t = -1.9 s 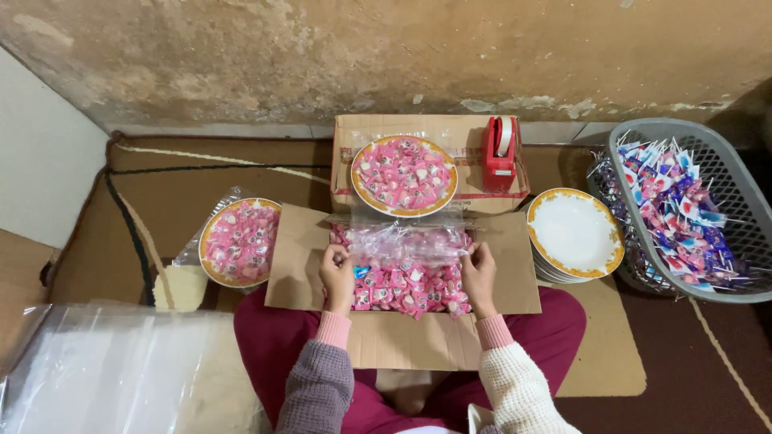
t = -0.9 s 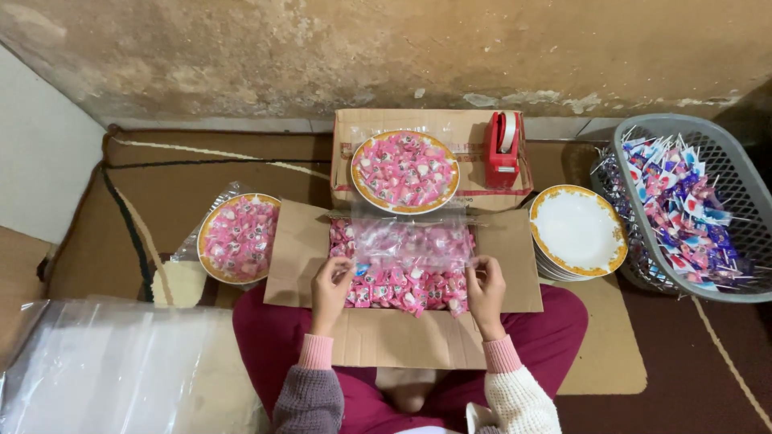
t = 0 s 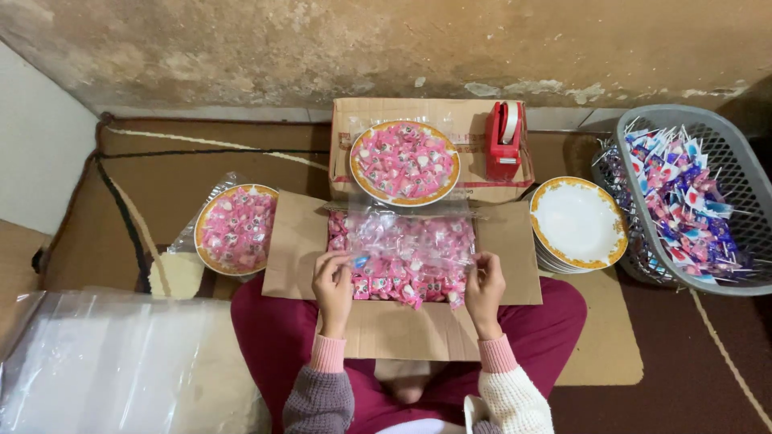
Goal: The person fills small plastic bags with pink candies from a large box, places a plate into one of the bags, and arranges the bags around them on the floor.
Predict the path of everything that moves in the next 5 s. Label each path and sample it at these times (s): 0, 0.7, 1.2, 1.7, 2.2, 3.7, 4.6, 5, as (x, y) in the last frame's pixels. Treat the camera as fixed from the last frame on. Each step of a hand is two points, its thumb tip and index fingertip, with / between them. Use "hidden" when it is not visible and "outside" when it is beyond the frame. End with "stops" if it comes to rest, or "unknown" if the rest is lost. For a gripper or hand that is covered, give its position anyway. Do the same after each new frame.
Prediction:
gold-rimmed plate of pink candies: (405, 163) (405, 163) (405, 163) (405, 163) (405, 163) (408, 162) (412, 178) (403, 212)
clear plastic bag: (408, 212) (408, 216) (405, 213) (405, 215) (406, 211) (388, 200) (406, 194) (403, 205)
left hand: (348, 267)/(351, 260) (350, 279)/(349, 275) (355, 243)/(345, 233) (351, 251)/(344, 224) (352, 266)/(348, 256) (381, 276)/(383, 274) (346, 243)/(339, 227) (343, 224)/(361, 222)
right hand: (474, 267)/(476, 260) (463, 287)/(461, 268) (458, 241)/(466, 223) (463, 245)/(466, 223) (466, 270)/(464, 246) (440, 184)/(439, 186) (451, 210)/(455, 188) (452, 237)/(463, 207)

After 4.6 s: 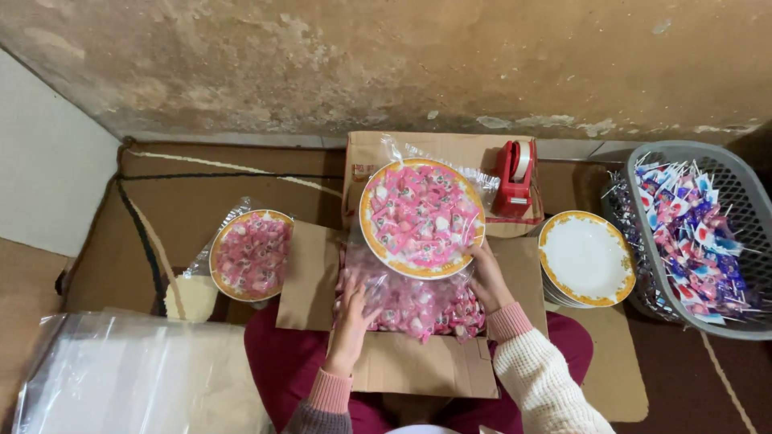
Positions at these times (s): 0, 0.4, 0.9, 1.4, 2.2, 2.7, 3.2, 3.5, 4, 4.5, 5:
gold-rimmed plate of pink candies: (422, 218) (413, 252) (423, 252) (400, 272) (295, 261) (284, 279) (289, 283) (281, 290) (254, 249) stops
clear plastic bag: (416, 235) (414, 245) (424, 245) (402, 263) (289, 256) (278, 275) (280, 280) (272, 287) (247, 245) stops
left hand: (357, 288)/(351, 267) (355, 267)/(372, 262) (358, 268)/(374, 250) (343, 295)/(357, 274) (262, 299)/(258, 295) (267, 317)/(265, 320) (287, 322)/(276, 326) (285, 326)/(270, 329) (230, 411)/(213, 410) (240, 398)/(217, 389) (233, 392)/(211, 391)
right hand: (460, 252)/(464, 228) (460, 280)/(471, 248) (456, 306)/(431, 308) (474, 286)/(457, 278) (336, 241)/(334, 215) (317, 238)/(319, 239) (318, 247)/(321, 243) (292, 256)/(303, 227) (396, 270)/(388, 269) (450, 292)/(443, 270) (458, 288)/(454, 266)

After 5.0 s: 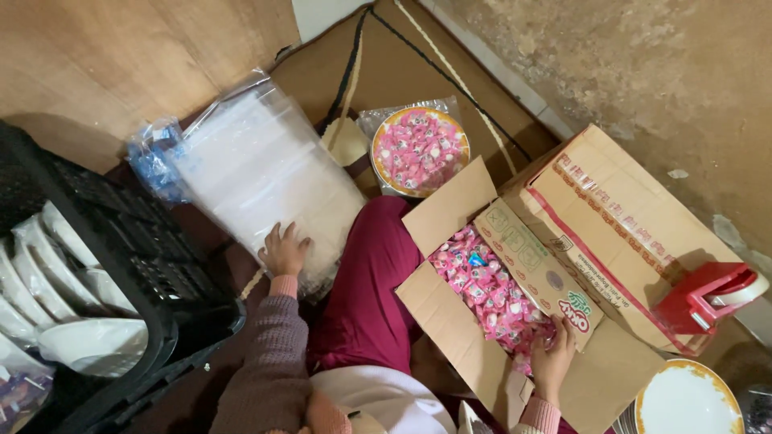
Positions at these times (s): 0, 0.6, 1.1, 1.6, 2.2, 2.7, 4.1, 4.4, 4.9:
clear plastic bag: (268, 178) (288, 191) (582, 218) (658, 324) (664, 220) outside (750, 319) (743, 316) (738, 318)
left hand: (308, 240)/(295, 225) (285, 211)/(281, 215) (483, 294)/(483, 300) (472, 330)/(477, 333) (562, 230)/(580, 193) (515, 249)/(516, 218) (458, 306)/(468, 287) (461, 301)/(462, 296) (456, 303)/(455, 298)
right hand: (542, 335)/(556, 314) (544, 335)/(557, 316) (629, 298)/(593, 275) (622, 325)/(632, 293) outside (606, 364)/(590, 353) (518, 367)/(549, 349) (516, 371)/(552, 350) (538, 370)/(558, 350)

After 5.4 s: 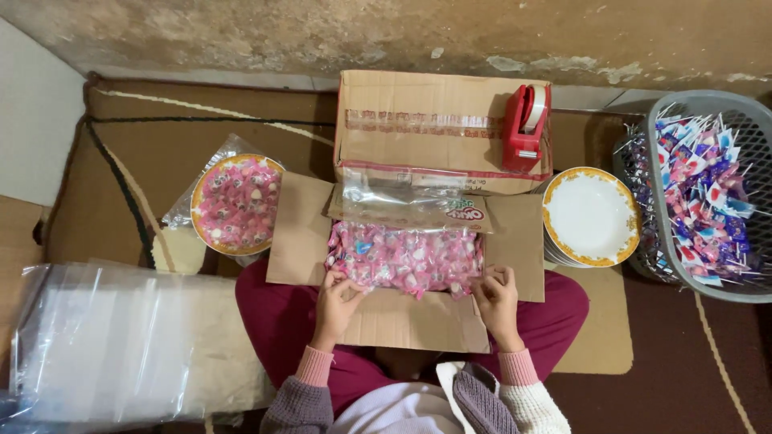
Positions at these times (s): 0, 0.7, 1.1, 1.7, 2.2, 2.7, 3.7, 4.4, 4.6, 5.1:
clear plastic bag: (405, 229) (410, 235) (418, 234) (420, 230) (432, 195) (424, 150) (388, 154) (373, 163) (389, 162) (421, 163)
white gold-rimmed plate: (591, 217) (591, 217) (591, 217) (591, 217) (591, 217) (591, 217) (553, 195) (555, 187) (584, 192) (484, 299)
left hand: (365, 293)/(361, 289) (360, 287)/(369, 283) (366, 286)/(369, 288) (372, 290)/(385, 271) (365, 199)/(381, 211) (347, 167)/(364, 139) (351, 245)/(359, 205) (341, 252)/(336, 216) (352, 248)/(355, 209) (390, 241)/(393, 191)
right hand: (473, 283)/(480, 289) (470, 279)/(475, 277) (478, 281)/(480, 273) (483, 276)/(475, 263) (512, 180)/(512, 169) (506, 160)/(491, 132) (559, 223)/(587, 232) (578, 214)/(585, 205) (618, 212)/(628, 209) (517, 264)/(522, 238)

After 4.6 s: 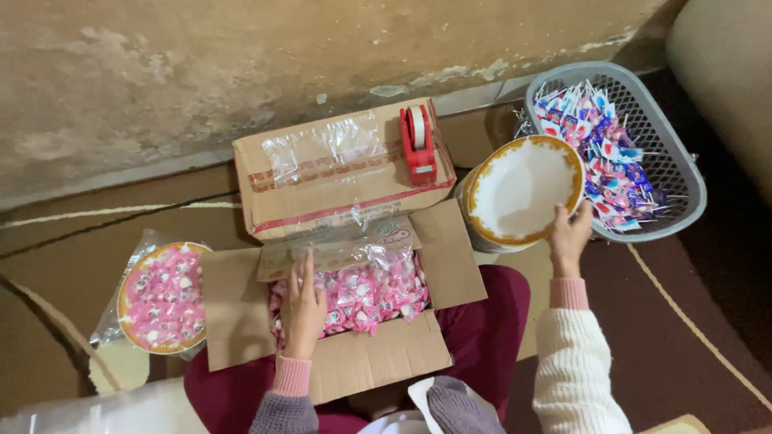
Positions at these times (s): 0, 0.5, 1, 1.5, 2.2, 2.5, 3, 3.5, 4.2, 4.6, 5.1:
clear plastic bag: (338, 199) (369, 193) (380, 194) (364, 196) (364, 190) (360, 170) (354, 144) (351, 144) (358, 143) stops
white gold-rimmed plate: (525, 192) (448, 312) (409, 318) (405, 298) (403, 281) (396, 220) (371, 198) (366, 192) stops
left hand: (318, 288)/(312, 250) (356, 273)/(348, 225) (342, 268)/(358, 238) (343, 288)/(358, 261) (349, 297)/(359, 273) (350, 245)/(353, 222) (332, 238)/(335, 212) (338, 224)/(330, 198) (330, 211)/(316, 194) (342, 311)/(335, 292) (355, 314)/(353, 297)
right hand: (563, 203)/(571, 199) (477, 272)/(478, 245) (446, 274)/(450, 250) (445, 265)/(448, 261) (451, 254)/(452, 253) (449, 209)/(453, 208) (416, 204)/(424, 204) (404, 202)/(416, 186) (404, 206)/(411, 194) (436, 265)/(437, 267) (408, 306)/(406, 287)

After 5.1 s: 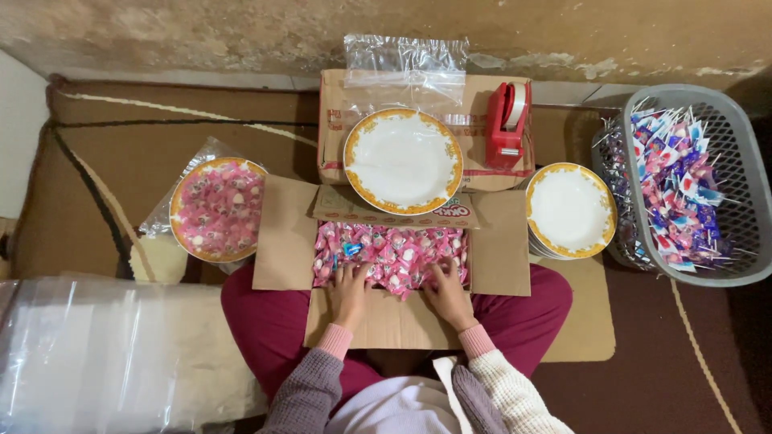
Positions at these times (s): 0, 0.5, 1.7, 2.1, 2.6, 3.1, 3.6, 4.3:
pink wrapped candy: hidden hidden (339, 246) (393, 180) (398, 163) (386, 148) stops
pair of pink wrapped candies: hidden hidden (469, 240) (410, 192) (425, 173) (421, 164) stops
left hand: (370, 283)/(371, 266) (359, 279)/(362, 266) (351, 246)/(348, 232) (404, 204)/(395, 188) (400, 204)/(392, 182) (371, 278)/(367, 256) (363, 282)/(364, 266) (348, 272)/(348, 257)
right hand: (425, 284)/(426, 265) (448, 273)/(451, 264) (464, 239)/(468, 233) (412, 207)/(413, 199) (414, 206)/(412, 193) (425, 289)/(442, 257) (439, 282)/(440, 263) (452, 274)/(451, 259)

